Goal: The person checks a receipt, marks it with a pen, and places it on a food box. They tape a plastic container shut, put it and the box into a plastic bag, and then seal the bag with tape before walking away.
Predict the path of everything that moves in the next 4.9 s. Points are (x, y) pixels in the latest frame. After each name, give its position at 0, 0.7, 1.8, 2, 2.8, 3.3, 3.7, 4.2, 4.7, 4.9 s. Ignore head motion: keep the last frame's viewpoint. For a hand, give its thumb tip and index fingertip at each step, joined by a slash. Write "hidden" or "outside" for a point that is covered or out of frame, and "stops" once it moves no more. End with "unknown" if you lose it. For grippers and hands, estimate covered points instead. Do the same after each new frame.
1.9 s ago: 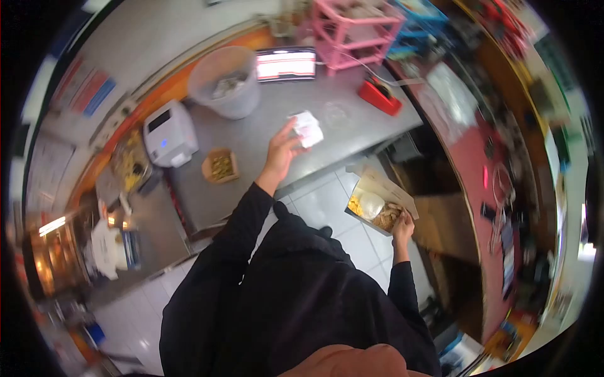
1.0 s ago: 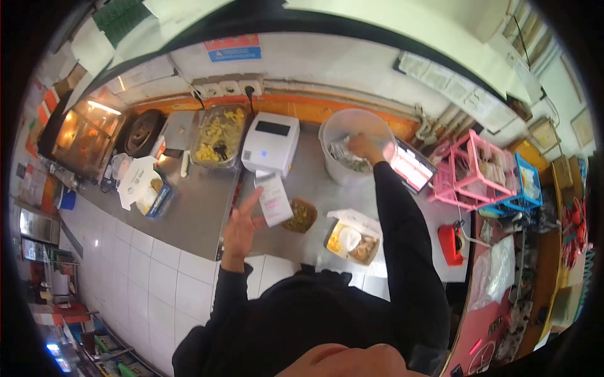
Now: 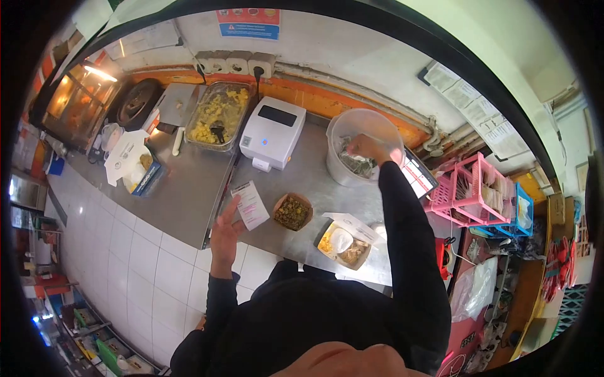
printed paper receipt: (250, 205) (237, 225) (295, 218) (258, 227) (227, 258) (239, 265) (259, 263) (342, 250) (467, 264) (483, 273)
clear sachet of green sauce: hidden hidden (329, 184) (351, 145) (361, 151) (331, 221) hidden hidden hidden hidden
left hand: (217, 214)/(237, 195) (218, 226)/(225, 220) (304, 180)/(306, 175) (261, 205)/(256, 202) (232, 234)/(218, 229) (256, 242)/(246, 243) (260, 249)/(272, 243) (333, 244)/(340, 232) (453, 286)/(463, 250) (467, 294)/(483, 264)
right hand: (347, 146)/(347, 141) (347, 137)/(350, 138) (350, 162)/(348, 159) (360, 130)/(361, 130) (367, 140)/(363, 136) (343, 220)/(337, 217) (341, 224)/(339, 217) (341, 235)/(342, 226) (448, 243)/(456, 236) (444, 247)/(447, 237)

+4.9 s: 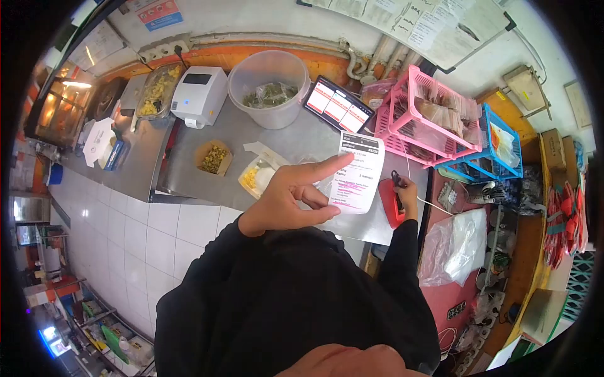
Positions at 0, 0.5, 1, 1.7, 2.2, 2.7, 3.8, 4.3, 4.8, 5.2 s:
printed paper receipt: (357, 173) (334, 177) (295, 167) (260, 171) (199, 158) (194, 161) (181, 169) (186, 166) (184, 165) (175, 163)
black pen: hidden hidden (403, 177) (368, 180) (339, 183) (266, 188) (308, 195) (267, 208) (269, 214) (265, 220)
clear sachet of dark sauce: hidden hidden hidden (415, 134) (317, 165) (242, 176) hidden hidden hidden hidden
left hand: (331, 210)/(347, 155) (322, 214)/(318, 157) (293, 197)/(278, 148) (260, 198)/(241, 156) (200, 180)/(186, 145) (192, 185)/(187, 149) (162, 145)/(208, 114) (167, 147)/(217, 121) (166, 140)/(212, 116) (159, 139)/(199, 113)
right hand: (394, 186)/(397, 175) (405, 183)/(403, 177) (426, 146)/(427, 143) (418, 136)/(419, 129) (317, 168)/(321, 157) (238, 171)/(241, 167) (328, 201)/(262, 188) (214, 191)/(217, 188) (212, 198)/(216, 195) (212, 206)/(216, 204)

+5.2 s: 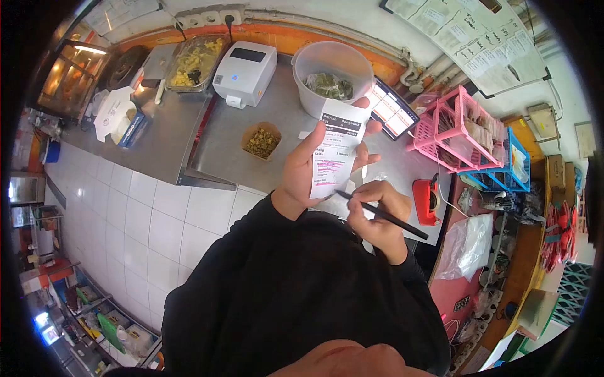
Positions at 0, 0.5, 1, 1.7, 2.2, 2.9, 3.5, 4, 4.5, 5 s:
printed paper receipt: (337, 149) (353, 150) (427, 160) (414, 169) (389, 146) (393, 152) stops
orange cardboard food box: (304, 138) (304, 138) (304, 138) (304, 138) (304, 138) (344, 154) (358, 167) (358, 174) (354, 180) (350, 182)
black pen: (381, 214) (431, 211) (435, 182) hidden hidden hidden hidden hidden hidden hidden
left hand: (316, 115)/(362, 101) (347, 116)/(386, 104) (460, 140)/(472, 133) (441, 152)/(447, 155) (368, 127)/(363, 117) (326, 146)/(318, 152) (326, 172)/(322, 164) (328, 172)/(327, 181) (333, 175)/(321, 159) (328, 199)/(347, 198)
right hand: (353, 200)/(363, 198) (406, 188)/(412, 190) (438, 185)/(438, 184) (442, 176)/(439, 167) (396, 151)/(399, 146) (334, 183)/(338, 181) (363, 177)/(364, 171) (370, 180)/(365, 184) (363, 183)/(372, 172) (348, 204)/(343, 181)

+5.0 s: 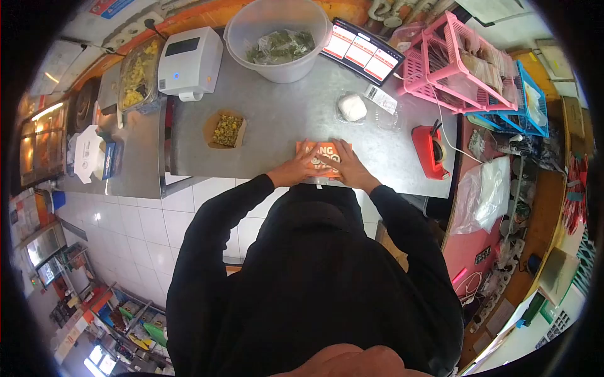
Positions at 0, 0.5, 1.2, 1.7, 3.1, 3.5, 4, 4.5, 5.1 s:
orange cardboard food box: (322, 159) (325, 167) (379, 165) (413, 162) (372, 161) stops
clear plastic container of rice: (352, 107) (352, 107) (352, 107) (352, 107) (352, 107) (352, 110) (403, 152) (408, 160) (419, 158)
clear plastic lid: (383, 116) (383, 116) (383, 116) (383, 116) (394, 126) (352, 106) (401, 145) (403, 156) (412, 153)
strip of clear tape: hidden hidden (452, 176) (438, 187) hidden hidden hidden hidden hidden
left hand: (310, 174)/(330, 170) (331, 181)/(330, 144) (384, 185)/(384, 150) (424, 186)/(423, 152) (365, 123)/(355, 110) (353, 97)/(341, 95) (403, 143)/(402, 131) (412, 152)/(409, 148) (426, 149)/(421, 142)
right hand: (333, 175)/(320, 153) (332, 178)/(333, 149) (454, 174)/(455, 177) (442, 186)/(438, 190) (403, 115)/(406, 117) (356, 110)/(361, 115) (419, 144)/(416, 131) (450, 156)/(450, 160) (444, 161)/(443, 159)

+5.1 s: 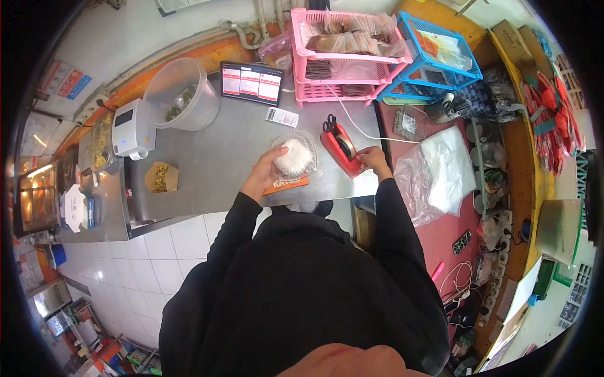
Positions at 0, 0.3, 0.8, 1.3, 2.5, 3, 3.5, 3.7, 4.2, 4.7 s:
clear plastic container of rice: (293, 157) (287, 162) (281, 164) (282, 162) (276, 164) (283, 163) stops
clear plastic lid: (294, 156) (289, 161) (284, 163) (287, 161) (280, 163) (289, 162) stops
strip of clear tape: hidden hidden hidden hidden (375, 185) (368, 184) (369, 177) (372, 177) (369, 175) (366, 174)
left hand: (286, 146)/(292, 142) (280, 152)/(286, 148) (274, 156)/(283, 152) (277, 152)/(286, 151) (269, 154)/(277, 152) (279, 152)/(286, 150) (278, 153)/(286, 152) (275, 154)/(284, 152) stops
right hand: (357, 154)/(357, 152) (352, 160)/(357, 154) (354, 160)/(358, 157) (360, 156)/(362, 155) (379, 193)/(374, 187) (375, 191)/(368, 187) (374, 173)/(371, 176) (380, 175)/(379, 177) (378, 169)/(375, 168) (368, 173)/(368, 173)

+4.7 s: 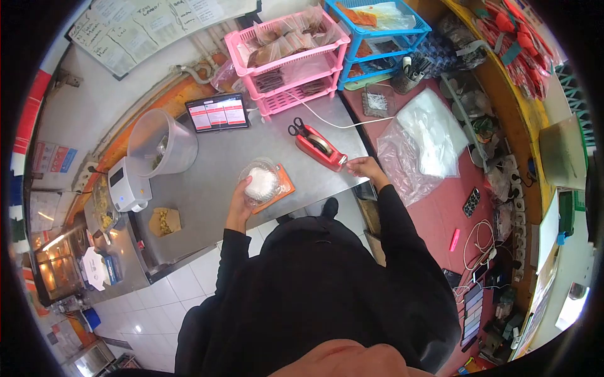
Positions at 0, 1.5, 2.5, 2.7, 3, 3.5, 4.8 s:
clear plastic container of rice: (261, 182) (259, 173) (278, 173) (280, 172) (290, 184) (271, 177) (257, 167)
clear plastic lid: (262, 179) (262, 171) (279, 171) (280, 171) (291, 184) (271, 175) (257, 164)
strip of clear tape: (346, 164) (290, 172) (309, 172) (307, 169) (316, 174) hidden hidden
strip of clear tape: hidden hidden hidden hidden hidden (337, 154) (278, 180)
left hand: (248, 175)/(256, 170) (242, 165)/(259, 157) (256, 167)/(276, 156) (259, 168)/(275, 156) (264, 177)/(279, 166) (256, 172)/(266, 165) (244, 164)/(245, 160)
right hand: (347, 162)/(348, 162) (298, 172)/(302, 177) (320, 167)/(318, 169) (310, 167)/(312, 172) (318, 167)/(323, 172) (338, 141)/(337, 144) (279, 177)/(292, 183)

